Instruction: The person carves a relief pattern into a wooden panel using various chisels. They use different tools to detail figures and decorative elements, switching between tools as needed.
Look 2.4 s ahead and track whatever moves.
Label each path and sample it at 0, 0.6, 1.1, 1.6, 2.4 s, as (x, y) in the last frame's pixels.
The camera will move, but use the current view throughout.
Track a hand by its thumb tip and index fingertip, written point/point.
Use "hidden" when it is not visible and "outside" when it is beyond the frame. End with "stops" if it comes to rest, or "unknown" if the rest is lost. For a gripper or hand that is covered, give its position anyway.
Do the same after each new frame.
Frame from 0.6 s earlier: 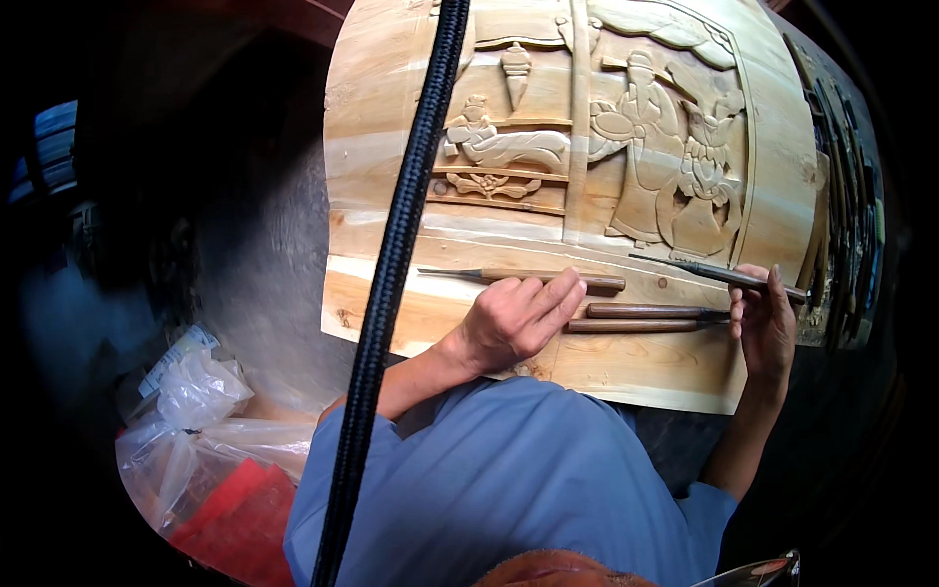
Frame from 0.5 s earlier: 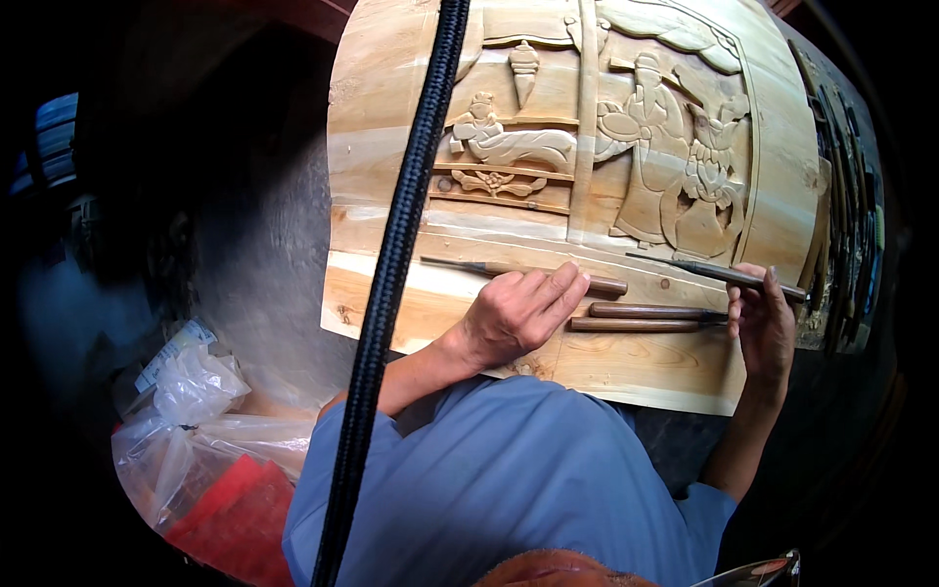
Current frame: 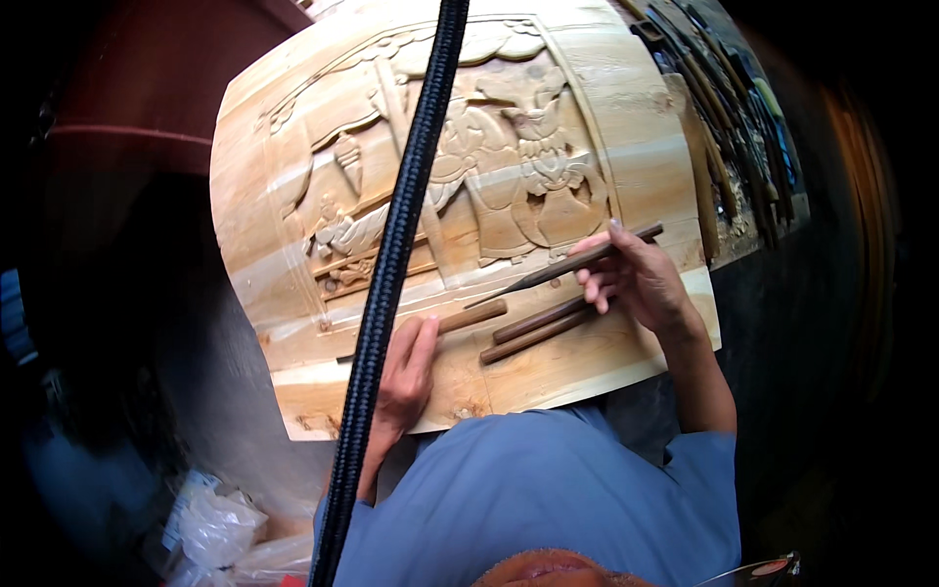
chisel with light brown wooden handle: (424, 330) (455, 307) (485, 257) (764, 79) (719, 43)
narrow chisel with dark handle: (566, 266) (469, 290) hidden hidden (460, 334)
left hand: (433, 341)/(434, 319) (449, 313)/(473, 299) (502, 278)/(520, 251) (553, 348)/(548, 310) (541, 357)/(553, 323)
right hand: (613, 220)/(573, 253) (451, 283)/(452, 324) (531, 301)/(523, 235) (781, 91)/(769, 91) (697, 28)/(694, 36)

